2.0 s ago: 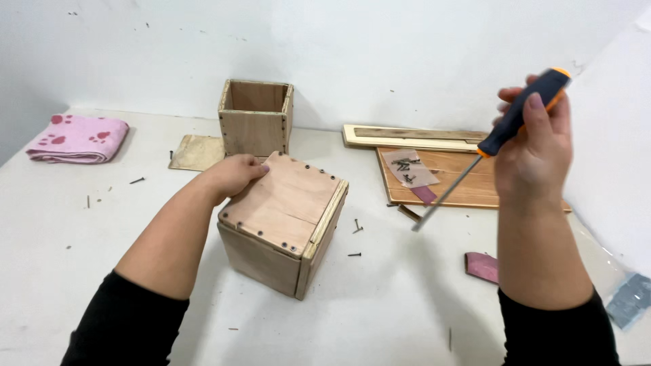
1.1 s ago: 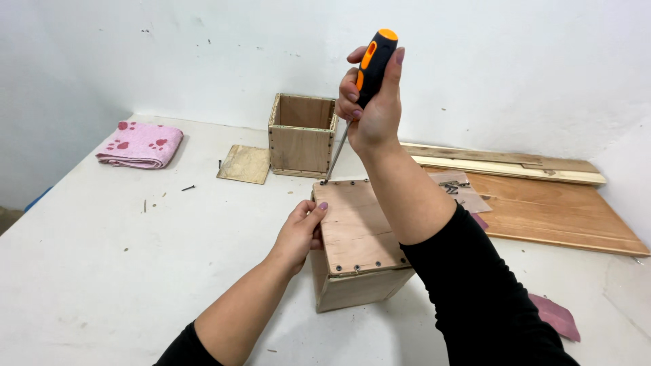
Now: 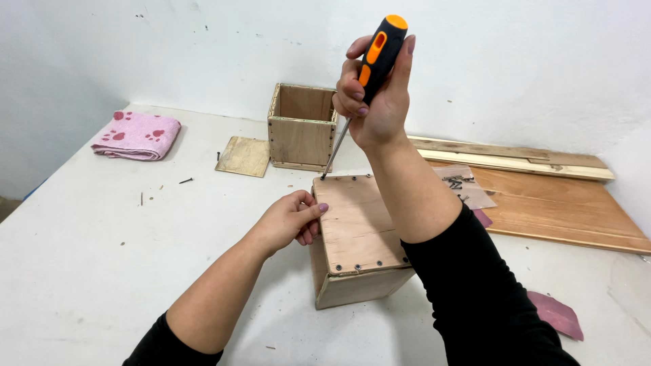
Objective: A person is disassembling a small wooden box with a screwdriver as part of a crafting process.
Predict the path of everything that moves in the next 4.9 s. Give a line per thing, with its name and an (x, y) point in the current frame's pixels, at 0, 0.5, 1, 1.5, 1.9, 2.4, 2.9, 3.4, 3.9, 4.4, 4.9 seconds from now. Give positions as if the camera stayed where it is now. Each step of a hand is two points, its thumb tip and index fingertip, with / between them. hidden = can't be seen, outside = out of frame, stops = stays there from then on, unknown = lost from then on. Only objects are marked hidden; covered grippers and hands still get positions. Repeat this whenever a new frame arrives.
black and orange screwdriver: (366, 87) (368, 95) (348, 90) (331, 85) (331, 84) (323, 76) (342, 76) (346, 70) (329, 73) (330, 74) (316, 74)
left hand: (326, 205)/(314, 215) (328, 207)/(315, 216) (323, 195)/(311, 198) (355, 39)/(335, 27) (352, 36)/(331, 40) (354, 42)/(319, 21) (360, 29)/(365, 26) (345, 47)/(345, 13) (355, 33)/(343, 13) (333, 38)/(336, 10) (350, 40)/(310, 22)
right hand: (414, 41)/(351, 58) (409, 46)/(356, 87) (384, 48)/(333, 73) (352, 64)/(343, 58) (351, 62)/(318, 71) (313, 81)/(339, 60) (331, 65)/(331, 31) (340, 65)/(334, 48) (338, 66)/(338, 61) (341, 67)/(322, 57) (313, 82)/(330, 68)

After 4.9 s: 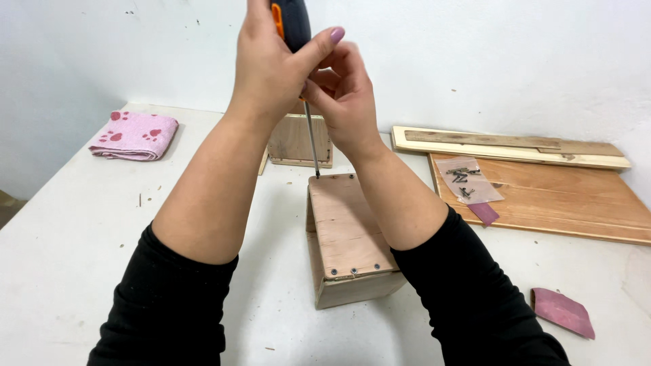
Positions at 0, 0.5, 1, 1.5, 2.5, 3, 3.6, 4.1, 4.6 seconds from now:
black and orange screwdriver: (302, 69) (354, 63) (402, 54) (450, 101) (392, 88) (391, 95) (370, 84) (356, 84) (365, 79)
small dark screw: (317, 176) (319, 177) (355, 159) (395, 139) hidden hidden hidden hidden hidden
left hand: (338, 30)/(294, 12) (322, 24)/(313, 12) (322, 175)/(307, 178) (387, 135)/(367, 152) (362, 81)/(365, 60) (382, 96)/(378, 84) (417, 3)/(405, 33) (396, 16)/(363, 9) (406, 27)/outside
right hand: (299, 78)/(317, 63) (335, 55)/(333, 39) (392, 34)/(387, 30) (406, 100)/(410, 99) (409, 55)/(374, 51) (415, 69)/(371, 68) (356, 105)/(364, 103) (372, 67)/(354, 56) (354, 75)/(362, 66)

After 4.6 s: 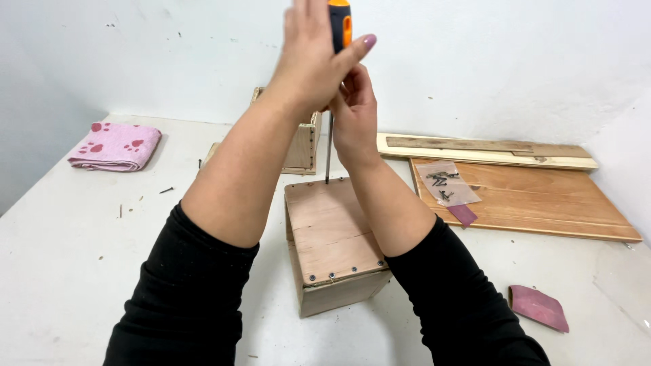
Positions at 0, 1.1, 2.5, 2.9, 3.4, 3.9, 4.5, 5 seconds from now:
black and orange screwdriver: (335, 86) (352, 81) (334, 85) (346, 86) (335, 84) (338, 86) (336, 80) (348, 84)
left hand: (370, 39)/outside (378, 36)/(355, 22) (338, 25)/(351, 15) (339, 45)/(354, 25) (365, 41)/(350, 39) (346, 49)/(345, 36) (338, 42)/(346, 37) (366, 59)/(351, 37)
right hand: (324, 83)/(332, 74) (344, 77)/(341, 83) (346, 81)/(327, 70) (363, 80)/(334, 73) (327, 91)/(326, 79) (353, 79)/(325, 76) (344, 82)/(333, 62) (336, 85)/(338, 54)

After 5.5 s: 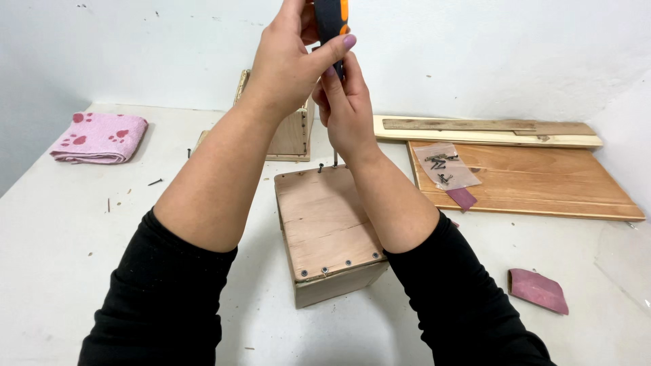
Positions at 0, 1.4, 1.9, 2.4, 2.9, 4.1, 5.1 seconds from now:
black and orange screwdriver: (336, 63) (356, 64) (352, 59) (343, 55) (371, 47) (366, 71) (349, 56)
left hand: (350, 38)/(337, 6) (363, 44)/(369, 14) (323, 174)/(325, 167) (370, 204)/(354, 204) (375, 196)/(370, 192) (388, 3)/outside outside
right hand: (327, 62)/(317, 66) (351, 68)/(340, 76) (347, 67)/(336, 80) (338, 57)/(330, 74) (370, 36)/(357, 51) (350, 67)/(345, 70) (325, 78)/(347, 80)

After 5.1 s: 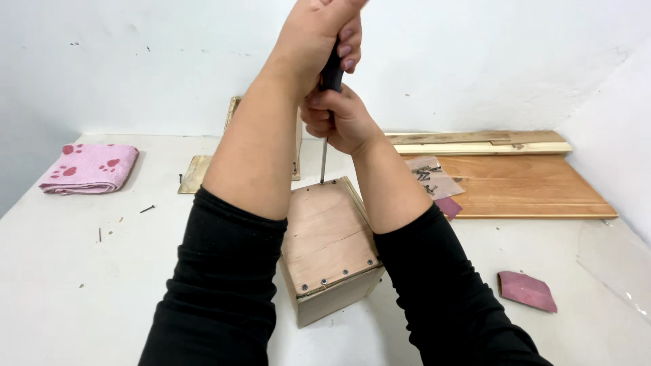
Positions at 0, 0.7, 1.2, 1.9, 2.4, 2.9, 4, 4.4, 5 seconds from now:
black and orange screwdriver: (331, 83) (330, 79) (342, 85) (313, 87) (335, 85) hidden (360, 96) (363, 95) (337, 99)
plywood box with pale screwed panel: (329, 250) (329, 250) (329, 250) (329, 250) (329, 250) (329, 250) (308, 263) (302, 260) (300, 261)
small dark screw: (321, 183) (323, 183) (320, 180) (317, 180) (314, 179) (313, 177) (317, 189) (314, 188) (307, 190)
left hand: outside/(337, 36) outside/(332, 25) (407, 9)/(359, 50) outside/(329, 47) outside/(358, 49) (355, 39)/(347, 52) (335, 210)/(305, 193) (335, 211)/(305, 193) (335, 212)/(305, 199)
right hand: (310, 103)/(330, 104) (309, 98)/(331, 101) (323, 95)/(334, 102) (290, 103)/(307, 106) (306, 89)/(332, 100) (304, 113)/(315, 111) (374, 72)/(351, 99) (378, 73)/(354, 97) (344, 81)/(334, 110)

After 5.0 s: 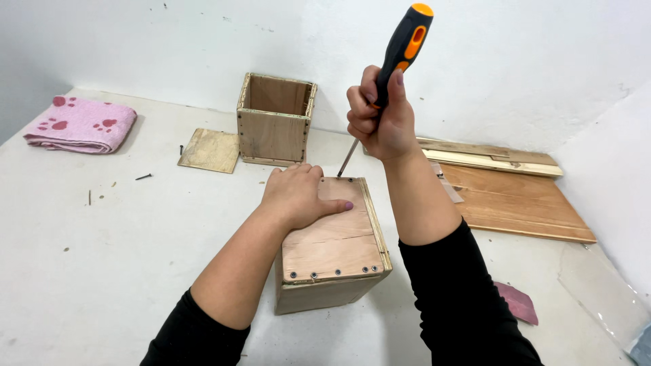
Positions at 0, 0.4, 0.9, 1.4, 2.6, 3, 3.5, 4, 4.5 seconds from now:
black and orange screwdriver: (384, 89) (382, 87) (362, 90) (397, 101) (377, 85) (360, 80) (373, 82) (384, 87) (383, 83)
right hand: (398, 72)/(375, 101) (365, 78)/(370, 61) (376, 6)/(366, 35) (450, 24)/(423, 42) (399, 20)/(398, 2) (371, 1)/outside (374, 18)/(379, 7) outside/(394, 4) outside/(420, 21)

